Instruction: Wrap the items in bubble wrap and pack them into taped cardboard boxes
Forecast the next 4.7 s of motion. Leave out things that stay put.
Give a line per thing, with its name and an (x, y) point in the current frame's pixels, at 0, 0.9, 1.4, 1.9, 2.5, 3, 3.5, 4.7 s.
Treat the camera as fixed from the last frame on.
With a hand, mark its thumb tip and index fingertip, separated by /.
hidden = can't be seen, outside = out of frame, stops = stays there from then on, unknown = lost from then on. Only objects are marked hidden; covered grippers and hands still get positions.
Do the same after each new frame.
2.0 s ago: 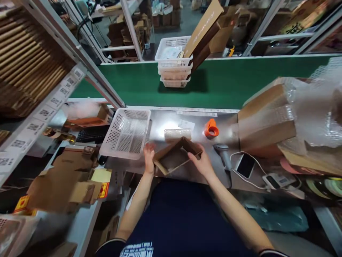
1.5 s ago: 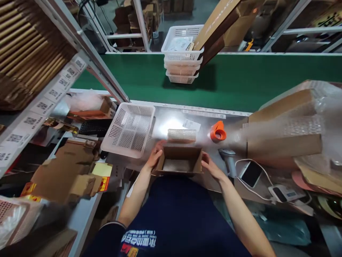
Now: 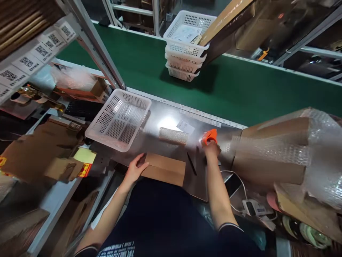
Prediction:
small brown cardboard box: (164, 170) (154, 165) (152, 160) (155, 165) (157, 161) (157, 160) (152, 163) (159, 163)
orange tape dispenser: (194, 149) (162, 168) (165, 170) (178, 175) (167, 173) (164, 173) (167, 170) (161, 170)
left hand: (148, 162)/(146, 153) (151, 160)/(151, 153) (145, 160)/(146, 167) unknown

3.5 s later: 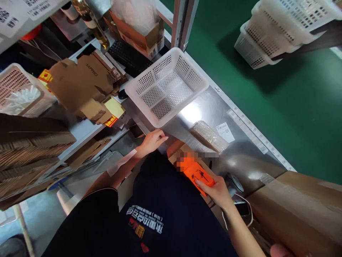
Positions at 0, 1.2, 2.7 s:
small brown cardboard box: (184, 158) (191, 162) (188, 159)
orange tape dispenser: (196, 173) (198, 177) (208, 181)
left hand: (166, 137)/(162, 139) (174, 166)/(183, 149) (180, 174)/(195, 171)
right hand: (195, 179)/(201, 186) (195, 181)/(197, 184) (203, 181)/(206, 187)

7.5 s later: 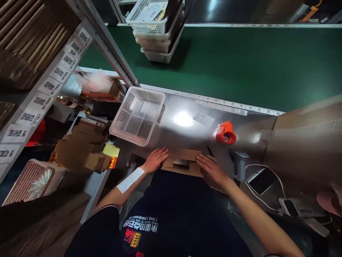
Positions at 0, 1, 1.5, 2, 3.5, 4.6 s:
small brown cardboard box: (182, 163) (183, 162) (174, 160) (167, 158) (170, 156) (176, 155)
orange tape dispenser: (226, 133) (225, 133) (189, 161) (177, 166) (167, 162) (174, 162)
left hand: (163, 161)/(169, 155) (170, 154)/(168, 150) (171, 156)/(172, 150) (164, 151)/(167, 154) (166, 153)/(166, 153) (171, 164)/(172, 150)
right hand: (204, 168)/(194, 160) (218, 134)/(223, 136) (197, 165)/(200, 166) (186, 173)/(194, 173) (174, 164)/(187, 167) (179, 168)/(189, 171)

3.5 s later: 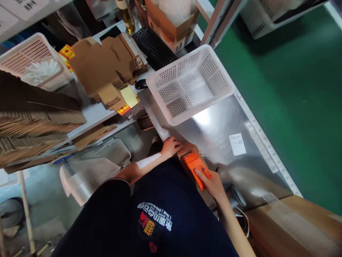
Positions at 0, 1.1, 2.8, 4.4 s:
small brown cardboard box: (188, 154) (198, 160) (192, 154) (214, 172)
orange tape dispenser: (197, 168) (196, 171) hidden (257, 179)
white shipping label: (237, 144) (237, 144) (237, 144) (225, 160)
left hand: (183, 146)/(182, 145) (183, 160)/(193, 149) (188, 173)/(189, 177) (247, 162)/(238, 154)
right hand: (195, 170)/(203, 181) (198, 179)/(201, 185) unknown

